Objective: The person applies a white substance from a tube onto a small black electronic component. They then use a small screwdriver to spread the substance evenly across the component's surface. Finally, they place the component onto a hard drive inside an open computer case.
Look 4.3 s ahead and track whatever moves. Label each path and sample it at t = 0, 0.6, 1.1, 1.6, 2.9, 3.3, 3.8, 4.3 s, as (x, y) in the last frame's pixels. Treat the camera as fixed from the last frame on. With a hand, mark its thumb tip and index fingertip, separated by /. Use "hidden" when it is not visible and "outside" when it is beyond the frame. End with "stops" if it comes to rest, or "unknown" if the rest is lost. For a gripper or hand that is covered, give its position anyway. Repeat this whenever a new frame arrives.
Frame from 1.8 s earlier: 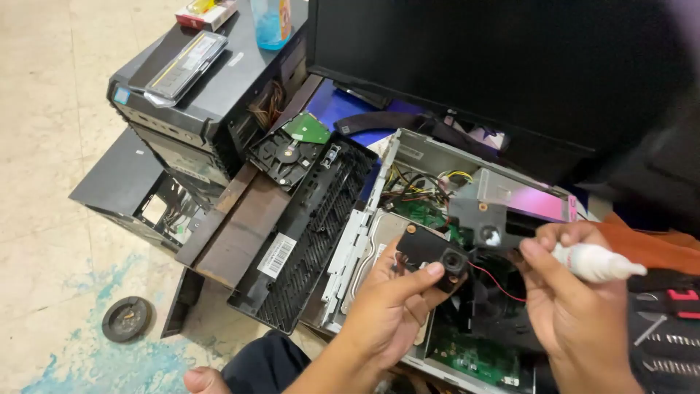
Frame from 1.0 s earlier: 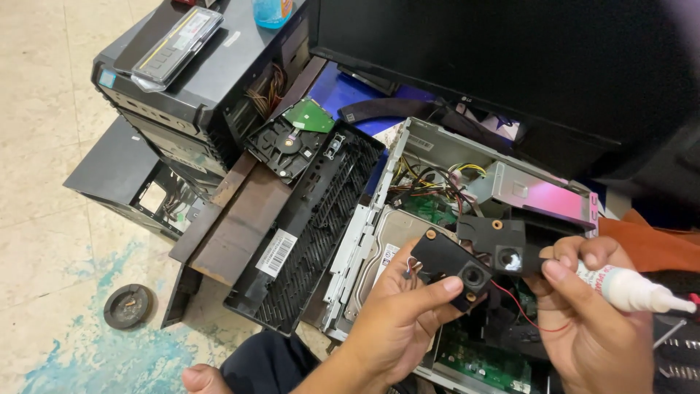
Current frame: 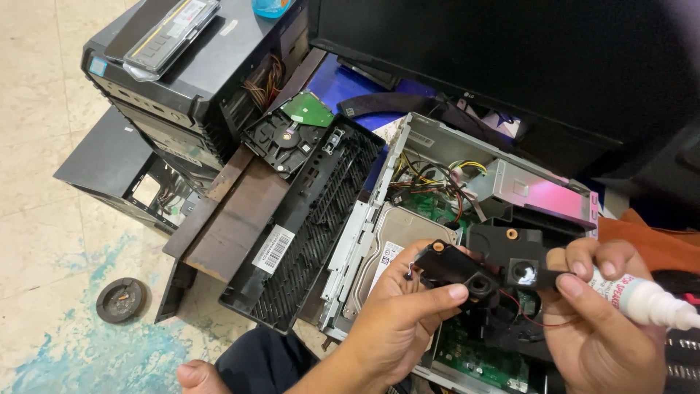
black speaker module with connector: (457, 274) (456, 266) (457, 271) (458, 269) (471, 290) (469, 276) (465, 271) (468, 278)
black speaker module with mounting arm: (515, 257) (516, 253) (520, 256) (517, 254) (523, 266) (515, 255) (508, 245) (514, 256)
white glue bottle: (637, 299) (636, 296) (641, 302) (638, 299) (651, 297) (641, 291) (572, 370) (544, 373)
left hand: (466, 294)/(455, 254) (463, 288)/(460, 231) (465, 296)/(469, 241) (463, 291)/(466, 241) (480, 316)/(495, 268) (475, 306)/(484, 258) (475, 298)/(478, 244) (476, 307)/(484, 260)
right hand: (564, 288)/(603, 278) (566, 280)/(598, 274) (571, 287)/(605, 282) (568, 284)/(603, 279) (578, 283)/(622, 275) (569, 272)/(605, 267) (512, 297)/(536, 297) (502, 294)/(499, 298)

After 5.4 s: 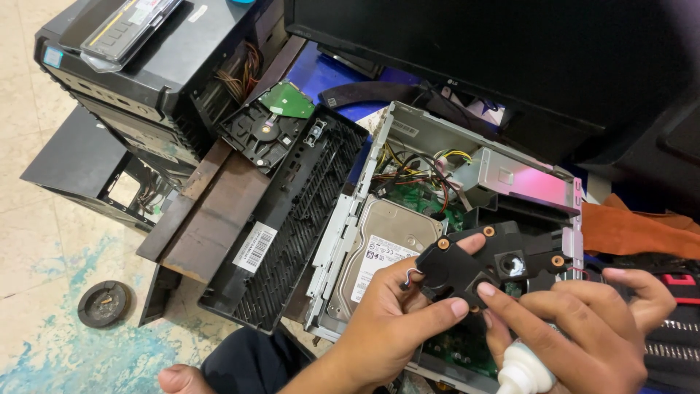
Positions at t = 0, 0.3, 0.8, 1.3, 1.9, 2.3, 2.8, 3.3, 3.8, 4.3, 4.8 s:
black speaker module with connector: (455, 273) (454, 273) (453, 283) (447, 259) (452, 263) (452, 263) (453, 269) (453, 267) (437, 259) (432, 259) (426, 256)
black speaker module with mounting arm: (507, 255) (507, 255) (511, 266) (487, 243) (492, 241) (495, 245) (497, 243) (500, 249) (484, 239) (476, 238) (471, 235)
white glue bottle: (526, 369) (526, 369) (538, 377) (569, 328) (579, 318) (583, 323) (603, 321) (628, 343) (669, 384) (616, 315) (598, 306)
left hand: (466, 304)/(475, 243) (465, 304)/(477, 247) (459, 310)/(475, 257) (455, 288)/(459, 236) (458, 293)/(465, 238) (459, 292)/(465, 241) (463, 294)/(472, 243) (458, 295)/(468, 243) (446, 284)/(448, 234) (443, 286)/(438, 232) (434, 281)/(429, 233)
right hand: (493, 285)/(484, 294) (490, 288)/(481, 293) (497, 309)/(499, 321) (493, 341)/(555, 287) (555, 341)/(579, 282) (549, 347)/(587, 290) (575, 336)/(625, 291) (590, 365)/(631, 297) outside (590, 320)/(660, 296) (581, 318)/(642, 285)

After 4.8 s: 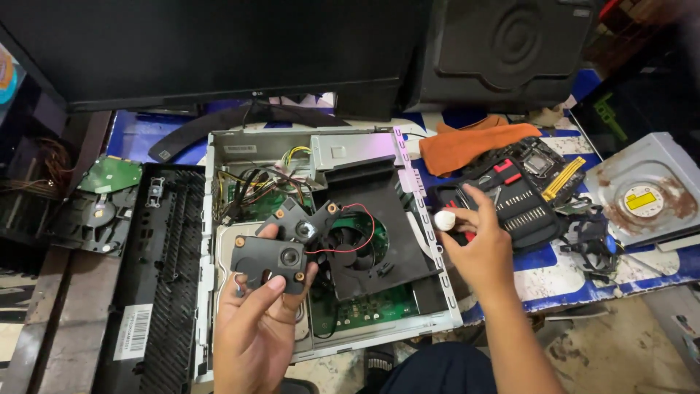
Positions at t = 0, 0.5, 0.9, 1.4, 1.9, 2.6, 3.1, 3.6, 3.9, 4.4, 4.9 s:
black speaker module with connector: (269, 260) (284, 260) (284, 269) (286, 270) (285, 268) (285, 268) (283, 268) (281, 268) (282, 266) (281, 269) (290, 270)
black speaker module with mounting arm: (300, 223) (307, 225) (302, 234) (303, 233) (307, 232) (305, 229) (305, 228) (305, 230) (307, 229) (306, 231) (314, 230)
white glue bottle: (446, 220) (493, 224) (433, 236) (398, 218) (403, 218) (524, 275) (509, 294) (506, 299) (500, 307) (501, 305) (507, 303)
left hand: (279, 279)/(269, 239) (296, 287)/(289, 231) (293, 292)/(290, 235) (295, 293)/(294, 235) (285, 293)/(294, 232) (290, 290)/(289, 232) (288, 290)/(286, 230) (286, 290)/(285, 231) (288, 289)/(287, 230) (287, 291)/(288, 238) (296, 289)/(291, 232)
right hand: (440, 235)/(465, 188) (473, 236)/(504, 205) (416, 258)/(430, 213) (390, 233)/(403, 197) (386, 232)/(412, 194) (530, 302)/(482, 257) (525, 325)/(511, 269) (506, 276)/(460, 309) (461, 327)/(479, 305) (505, 282)/(454, 313) (509, 311)/(515, 282)

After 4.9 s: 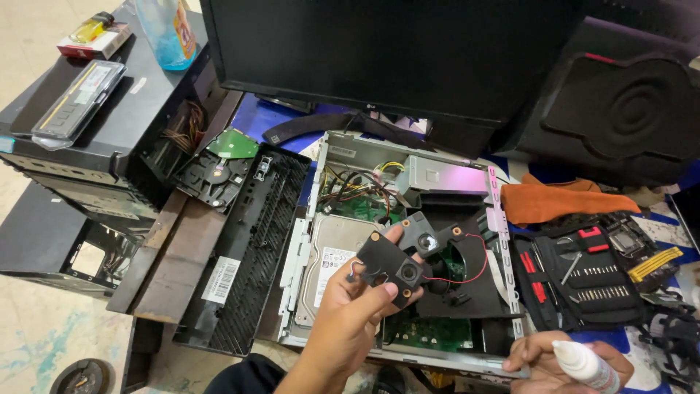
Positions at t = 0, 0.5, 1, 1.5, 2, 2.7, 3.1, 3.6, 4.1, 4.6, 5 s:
black speaker module with mounting arm: (421, 236) (422, 235) (413, 232) (407, 231) (410, 231) (410, 230) (417, 231) (414, 232) (408, 234) stops
white glue bottle: (587, 367) (546, 280) (485, 247) (477, 257) (477, 254) (484, 248) (483, 249) (496, 245) (507, 242) stops
left hand: (397, 284)/(394, 233) (403, 287)/(410, 252) (398, 286)/(398, 230) stops
right hand: (590, 375)/(600, 349) (531, 292)/(570, 263) (469, 255)/(501, 231) (457, 263)/(493, 243) (458, 260)/(491, 239) (469, 256)/(501, 237) (464, 260)/(496, 238) (482, 254)/(513, 231) (493, 252)/(519, 231) (501, 251)/(522, 224) (505, 251)/(526, 231)

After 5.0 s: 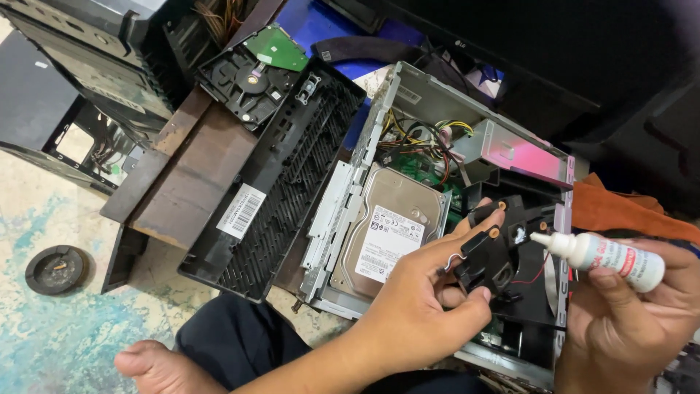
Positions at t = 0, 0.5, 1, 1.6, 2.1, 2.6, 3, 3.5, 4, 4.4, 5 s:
white glue bottle: (610, 259) (606, 257) (596, 265) (585, 271) (581, 270) (581, 270) (576, 273) (574, 273) (576, 272) (573, 272) (571, 273)
right hand: (602, 267)/(633, 250) (594, 262)/(631, 250) (569, 262)/(627, 257) (549, 261)/(614, 265) (546, 264)/(608, 266) (545, 263)/(609, 263) (536, 270)/(608, 265) (536, 266)/(592, 262) (538, 266)/(597, 258) (535, 263)/(592, 258) (532, 270)/(581, 260)

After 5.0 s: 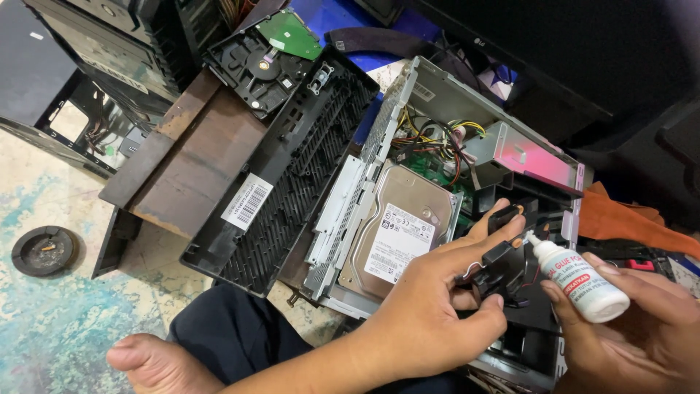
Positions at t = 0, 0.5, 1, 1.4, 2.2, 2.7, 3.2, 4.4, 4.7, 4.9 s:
black speaker module with connector: (504, 269) (504, 267) (497, 267) (483, 258) (496, 262) (487, 265) (464, 250) (467, 268) (452, 259) (450, 257)
black speaker module with mounting arm: (530, 227) (533, 226) (540, 232) (523, 220) (537, 231) (531, 247) (522, 256) (537, 274) (517, 269) (512, 270)
white glue bottle: (582, 282) (656, 340) (644, 390) outside hidden hidden hidden outside stops
thin black tweezers: hidden hidden hidden hidden (627, 343) (635, 331) (690, 341) (583, 320) (688, 376) outside
left hand: (495, 302)/(525, 222) (497, 297)/(521, 218) (511, 297)/(502, 225) (490, 292)/(481, 217) (499, 296)/(496, 237) (493, 303)/(504, 229) (481, 267)/(500, 226) (490, 286)/(506, 246) (473, 275)/(486, 233) (469, 276)/(484, 229)
right hand: (542, 277)/(593, 269) (646, 330)/(685, 319) outside outside (635, 355)/(632, 336) (616, 327)/(630, 326) (637, 336)/(685, 329) (543, 313)/(578, 310) (694, 372)/(685, 357) (699, 322)/(687, 287)

